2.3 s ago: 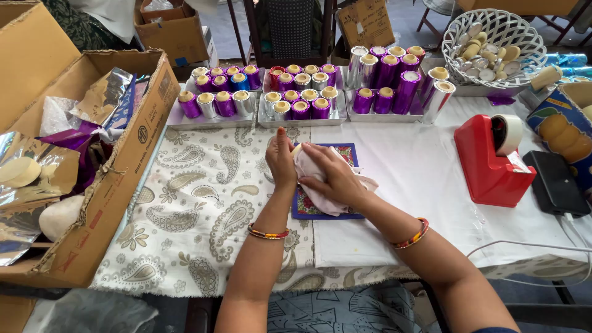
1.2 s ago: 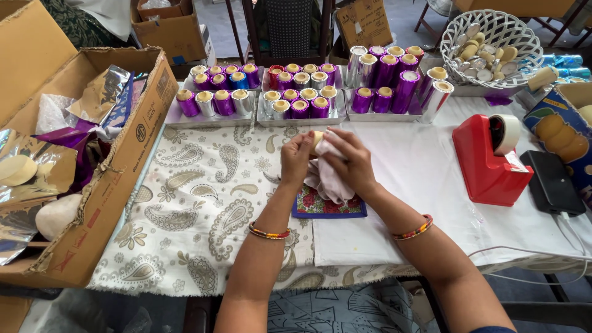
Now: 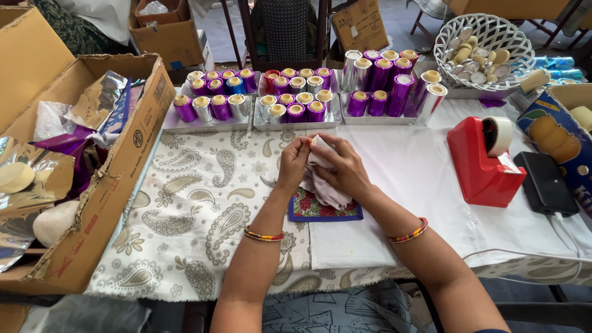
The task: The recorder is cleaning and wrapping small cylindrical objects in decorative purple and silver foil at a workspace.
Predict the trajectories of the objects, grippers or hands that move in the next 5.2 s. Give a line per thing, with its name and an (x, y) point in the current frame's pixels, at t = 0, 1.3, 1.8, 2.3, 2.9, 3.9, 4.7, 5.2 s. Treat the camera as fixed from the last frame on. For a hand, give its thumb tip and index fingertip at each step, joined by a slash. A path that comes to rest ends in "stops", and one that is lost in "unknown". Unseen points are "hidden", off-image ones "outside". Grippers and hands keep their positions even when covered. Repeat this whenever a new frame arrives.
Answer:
cream cylindrical candle: (313, 145) (316, 138) (311, 138) (308, 142) (299, 151) (306, 151) stops
left hand: (308, 140)/(316, 142) (308, 143)/(310, 145) (318, 148)/(305, 125) (302, 138)/(302, 135) (287, 135)/(298, 138) (294, 135)/(303, 142) stops
right hand: (315, 168)/(311, 145) (318, 160)/(323, 129) (331, 139)/(326, 134) (318, 158)/(317, 140) (308, 164)/(315, 148) (310, 169)/(314, 150) (310, 166)/(315, 145) (325, 148)/(330, 140)

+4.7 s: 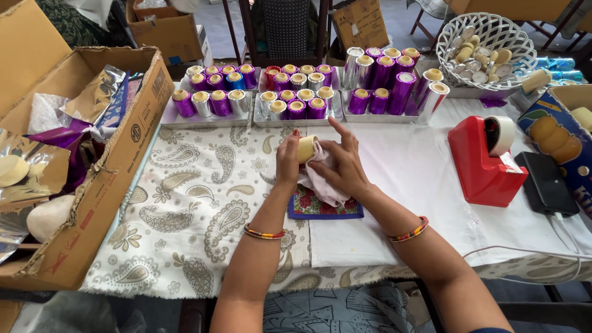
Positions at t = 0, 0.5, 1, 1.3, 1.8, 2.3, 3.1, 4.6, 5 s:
cream cylindrical candle: (306, 149) (308, 149) (307, 147) (308, 148) (310, 149) (311, 151) (315, 145) stops
left hand: (292, 133)/(304, 140) (294, 132)/(306, 140) (293, 132)/(295, 145) (292, 135)/(296, 134) (297, 136)/(300, 139) (302, 136)/(307, 144) (303, 135)/(308, 137) (316, 145)/(314, 147) (315, 145)/(311, 152)
right hand: (311, 165)/(317, 145) (326, 148)/(331, 140) (314, 160)/(314, 143) (315, 162)/(314, 145) (314, 160)/(316, 146) (315, 161)/(318, 153) (348, 134)/(339, 131) (318, 159)/(326, 129) (320, 157)/(321, 139)

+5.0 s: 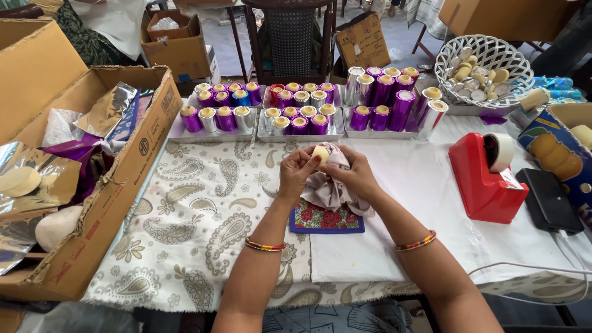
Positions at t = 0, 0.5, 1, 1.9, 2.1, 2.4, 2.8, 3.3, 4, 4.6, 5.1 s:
cream cylindrical candle: (320, 154) (314, 154) (319, 158) (312, 166) (309, 165) (313, 160) (323, 158) (328, 167) (326, 166) (310, 159) (327, 160)
left hand: (317, 157)/(313, 164) (306, 151)/(310, 142) (314, 155)/(318, 146) (304, 154)/(303, 158) (306, 150)/(309, 157) (314, 153)/(315, 158) (321, 159)/(317, 162) (327, 161)/(321, 168) (327, 160)/(323, 159) (303, 149)/(313, 154) (326, 161)/(319, 152)
right hand: (322, 169)/(324, 151) (328, 165)/(332, 146) (323, 169)/(335, 141) (314, 184)/(317, 154) (316, 184)/(318, 152) (318, 178)/(321, 149) (330, 158)/(325, 153) (336, 155)/(335, 151) (336, 157)/(330, 151) (316, 176)/(322, 150) (337, 151)/(335, 155)

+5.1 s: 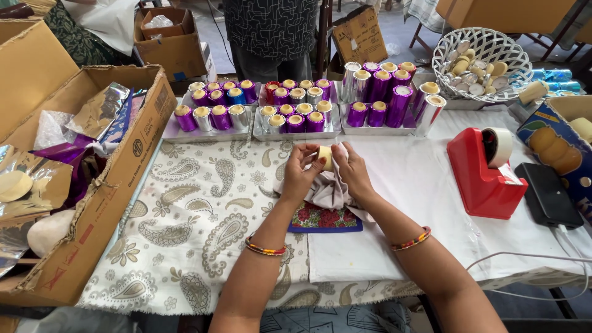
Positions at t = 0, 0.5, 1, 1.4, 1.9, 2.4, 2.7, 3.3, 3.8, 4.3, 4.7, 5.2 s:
cream cylindrical candle: (325, 157) (306, 159) (313, 151) (320, 154) (320, 173) (308, 160) (310, 164) (305, 163) (304, 164) (304, 165) (302, 158) (306, 159)
pale pink wiping cloth: (330, 188) (322, 190) (326, 187) (330, 188) (332, 190) (323, 185) (323, 190) (317, 193) stops
left hand: (324, 158)/(316, 149) (303, 149)/(309, 155) (308, 152)/(311, 157) (312, 156)/(313, 159) (324, 162)/(308, 154) (311, 157)/(305, 145) (302, 153)/(307, 152) (296, 150)/(303, 153) (290, 152)/(299, 157) (292, 151)/(300, 157) (302, 151)/(301, 148) (291, 147)/(302, 152)
right hand: (334, 147)/(333, 151) (311, 176)/(315, 152) (317, 171)/(325, 143) (321, 163)/(322, 150) (337, 148)/(336, 136) (321, 162)/(326, 138) (319, 167)/(324, 146) (312, 177)/(317, 159) (312, 185)/(304, 173) (311, 184)/(303, 173) (313, 177)/(309, 160) (309, 177)/(311, 168)

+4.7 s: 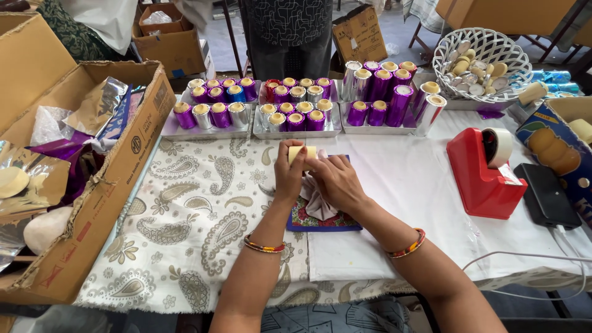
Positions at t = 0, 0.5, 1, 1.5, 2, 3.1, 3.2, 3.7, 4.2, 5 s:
cream cylindrical candle: (302, 155) (305, 157) (287, 145) (300, 150) (327, 151) (322, 152) stops
pale pink wiping cloth: (318, 194) (317, 193) (310, 184) (314, 156) (334, 176) (333, 176) (327, 169) (334, 179) (330, 166) (332, 179)
left hand: (302, 149)/(300, 146) (291, 144)/(301, 149) (282, 141)/(275, 142) (308, 153)/(304, 145) (323, 155)/(318, 150) (315, 156)/(318, 157) stops
right hand: (313, 175)/(309, 157) (309, 174)/(311, 165) (314, 178)/(307, 169) (311, 171)/(309, 145) (340, 143)/(345, 146) (318, 166)/(327, 146) (315, 172)/(323, 144) (331, 152)/(323, 149) (318, 166)/(324, 143) (318, 166)/(321, 150)

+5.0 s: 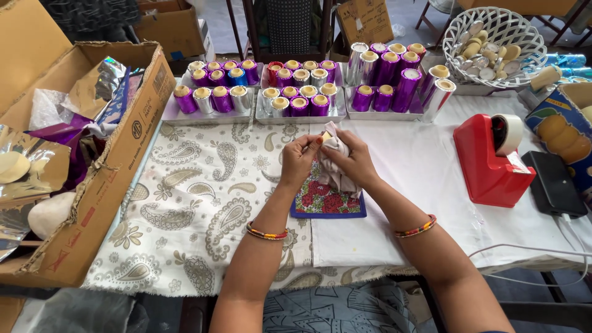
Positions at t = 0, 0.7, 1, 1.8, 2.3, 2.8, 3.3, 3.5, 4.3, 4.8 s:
pale pink wiping cloth: (338, 164) (338, 163) (338, 164) (332, 148) (331, 146) (329, 147) (330, 146) (336, 161) (335, 159) (329, 150)
right hand: (324, 150)/(327, 134) (325, 149)/(328, 131) (324, 149)/(328, 132) (317, 157)/(327, 127) (317, 159)/(325, 131) (319, 164)/(320, 131) (317, 161)/(324, 125) (319, 160)/(319, 134) (316, 160)/(320, 130) (319, 164)/(322, 128)

